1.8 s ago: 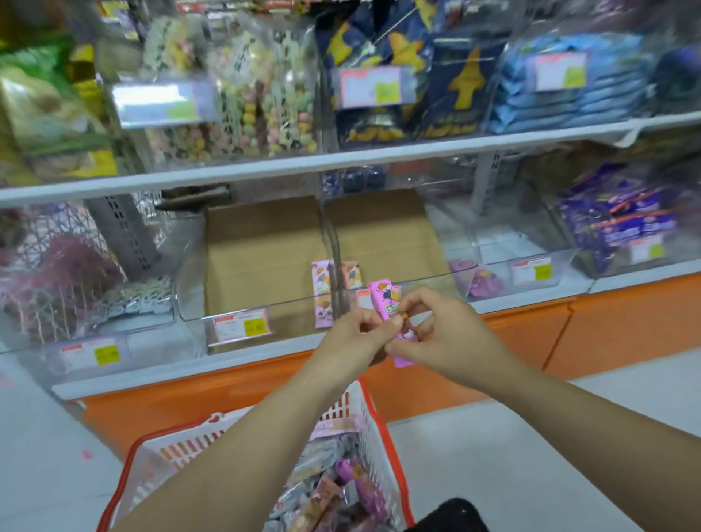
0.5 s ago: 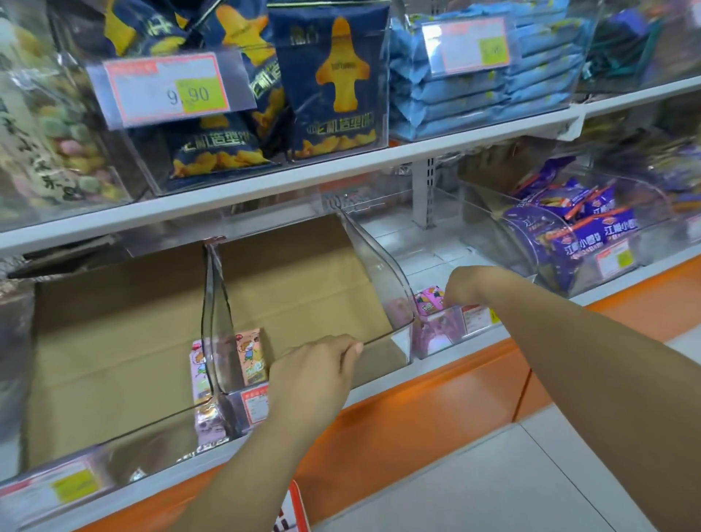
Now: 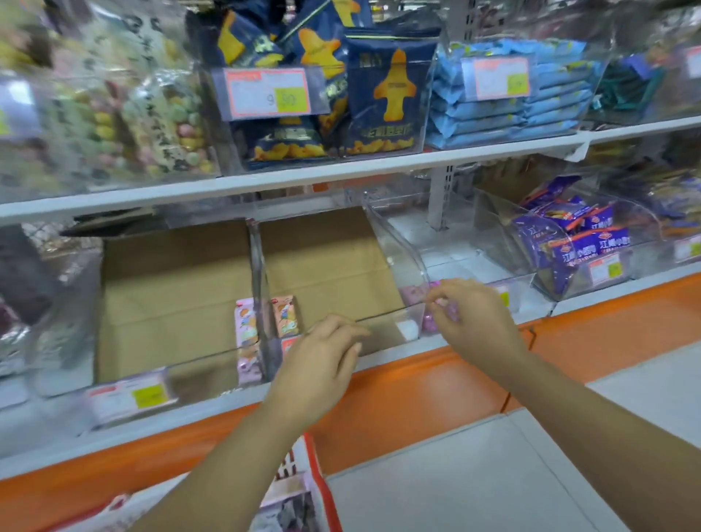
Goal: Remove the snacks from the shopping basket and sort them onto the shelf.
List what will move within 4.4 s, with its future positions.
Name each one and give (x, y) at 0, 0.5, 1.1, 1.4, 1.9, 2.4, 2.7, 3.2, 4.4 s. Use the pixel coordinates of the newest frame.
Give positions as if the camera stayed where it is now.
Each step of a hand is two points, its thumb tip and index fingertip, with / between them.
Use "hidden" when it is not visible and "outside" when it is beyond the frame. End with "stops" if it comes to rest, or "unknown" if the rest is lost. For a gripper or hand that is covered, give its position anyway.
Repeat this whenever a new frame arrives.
silver-green snack bar: hidden outside outside outside outside outside outside (30, 330) (76, 326)
left hand: (358, 341)/(368, 335) (184, 507)/(204, 494) outside/(244, 515) outside/(234, 509) outside outside outside (56, 339)/(54, 323) (89, 350)/(103, 328)
right hand: (434, 304)/(425, 304) (298, 480)/(286, 480) (305, 511)/(291, 507) (280, 514)/(271, 506) outside outside outside (22, 330)/(41, 329) (20, 329)/(30, 328)

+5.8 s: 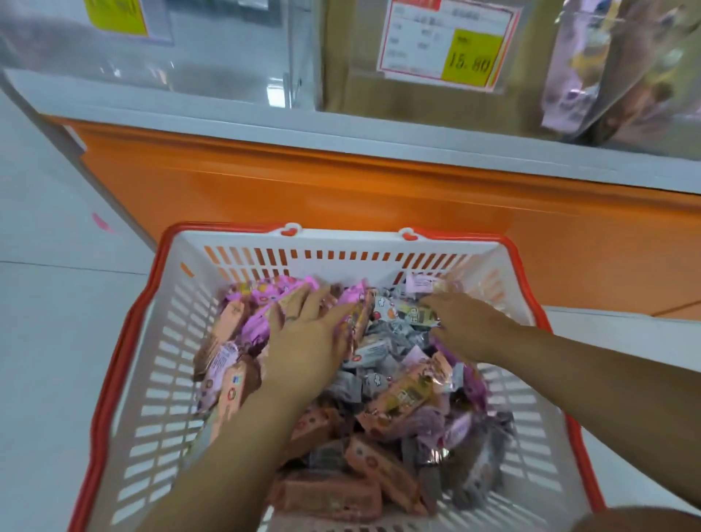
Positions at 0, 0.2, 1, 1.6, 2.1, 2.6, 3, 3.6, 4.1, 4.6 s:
silver-green snack bar: (405, 313) (403, 312) (464, 114) hidden outside outside outside outside stops
left hand: (344, 323)/(351, 294) (346, 321)/(355, 291) (482, 268)/(541, 23) unknown
right hand: (436, 324)/(416, 293) (429, 320)/(417, 290) (402, 170)/(408, 184) outside outside outside outside outside outside (417, 297)/(401, 298)

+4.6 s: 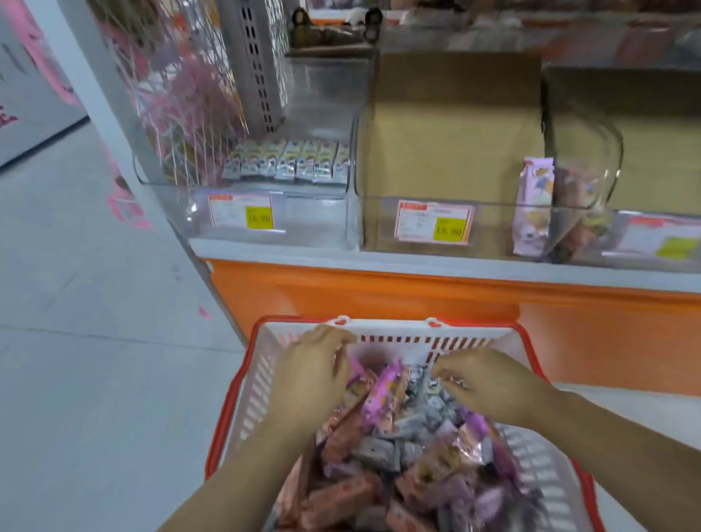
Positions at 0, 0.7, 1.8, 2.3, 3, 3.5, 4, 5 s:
silver-green snack bar: hidden hidden (423, 281) (230, 150) (211, 205) (219, 180) stops
left hand: (343, 350)/(353, 343) (363, 423)/(368, 384) (400, 299)/(397, 280) (193, 170)/(209, 166) (224, 211)/(182, 178) (223, 220)/(190, 189) (306, 296)/(302, 280) (381, 313)/(383, 293)
right hand: (438, 374)/(426, 374) (418, 427)/(425, 419) (451, 235)/(463, 277) (275, 198)/(276, 176) (225, 195)/(222, 191) (231, 157)/(211, 155) (379, 342)/(365, 343) (426, 323)/(423, 323)

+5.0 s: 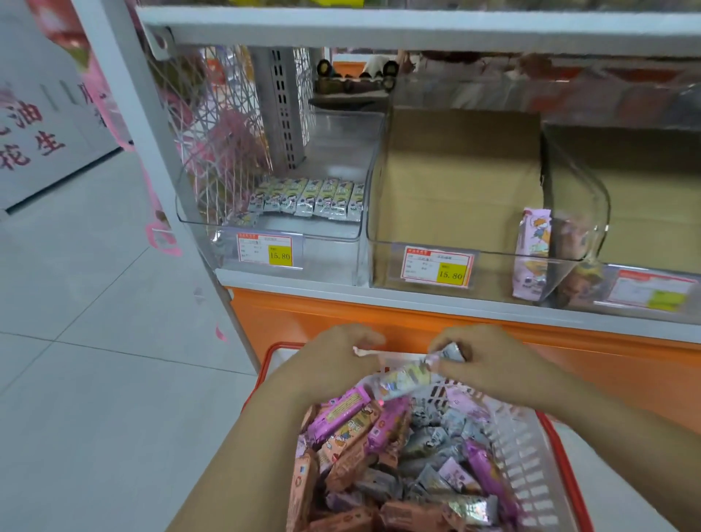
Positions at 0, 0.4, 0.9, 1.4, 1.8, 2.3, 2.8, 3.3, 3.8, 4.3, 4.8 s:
silver-green snack bar: (410, 376) (390, 319) (270, 201) (271, 179) (263, 223) (265, 219) (274, 212) (274, 212) (274, 212) hidden hidden
bright pink snack bar: (389, 422) (389, 422) (389, 422) (389, 422) (389, 422) (389, 422) (389, 422) (389, 422) (389, 437) (475, 412) (674, 399)
left hand: (386, 350)/(389, 331) (358, 308)/(354, 276) (295, 229)/(266, 214) (265, 195)/(249, 208) (250, 235)/(237, 230) (259, 218)/(252, 211) (337, 340)/(344, 338) (382, 443)/(366, 422) (366, 449)/(366, 417) (446, 413)/(437, 388) (642, 367)/(635, 361)
right hand: (427, 361)/(424, 362) (413, 330)/(419, 317) (297, 253)/(302, 240) (348, 217)/(339, 199) (349, 220)/(336, 209) (349, 220)/(336, 207) (395, 335)/(382, 334) (428, 431)/(398, 400) (398, 440)/(392, 416) (473, 410)/(480, 433) (682, 410)/(684, 386)

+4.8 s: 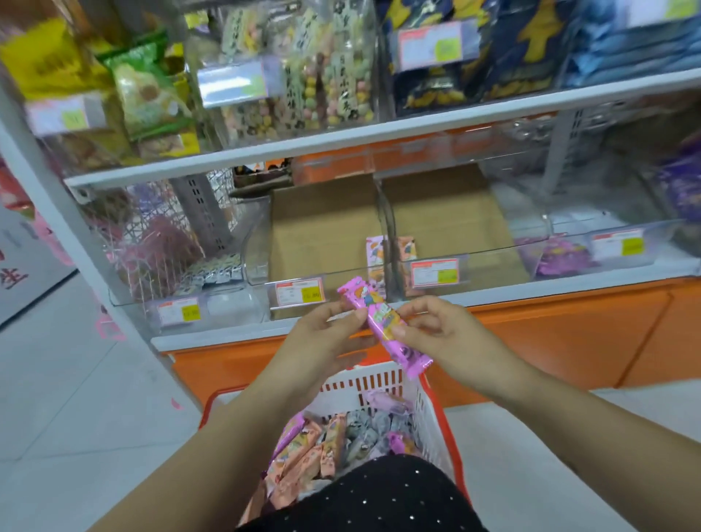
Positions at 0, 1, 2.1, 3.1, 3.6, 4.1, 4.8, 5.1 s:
bright pink snack bar: (383, 325) (595, 185) (579, 234) hidden hidden hidden hidden hidden
bright pink snack bar: (402, 443) hidden hidden hidden (409, 375) (535, 290) (648, 194) (596, 189)
left hand: (366, 312)/(373, 311) (491, 247)/(492, 243) (481, 264)/(496, 253) (343, 455)/(339, 447) (379, 390)/(391, 377) (518, 300)/(520, 287) (641, 187)/(620, 158) (594, 184)/(575, 159)
right hand: (387, 329)/(390, 316) (614, 202)/(609, 194) (571, 219)/(563, 216) (402, 443)/(381, 416) (411, 373)/(420, 359) (546, 293)/(570, 288) (633, 219)/(656, 207) (660, 204)/(659, 185)

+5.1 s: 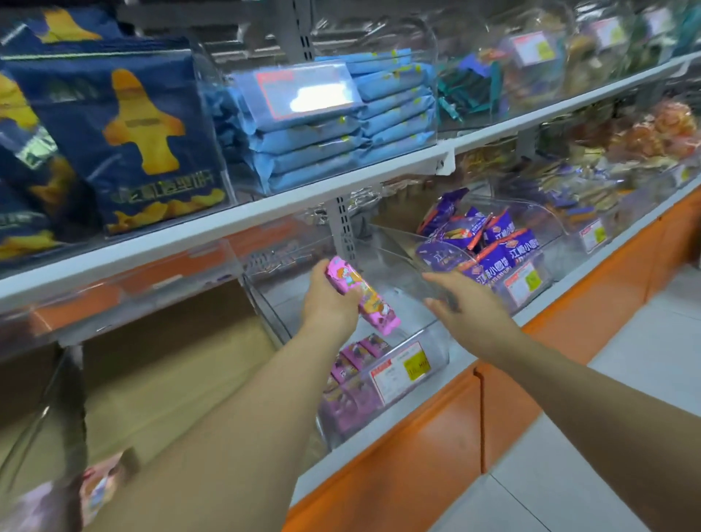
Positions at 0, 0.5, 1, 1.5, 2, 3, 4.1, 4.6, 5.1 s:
bright pink snack bar: (363, 295) (398, 324) (396, 334) (387, 374) hidden hidden hidden hidden hidden
left hand: (359, 288)/(333, 260) (403, 327)/(396, 324) (384, 335)/(382, 328) (321, 450)/(357, 449) outside outside outside outside outside
right hand: (427, 299)/(419, 275) (442, 301)/(420, 286) (442, 302)/(424, 284) (406, 478)/(380, 457) outside outside outside outside outside

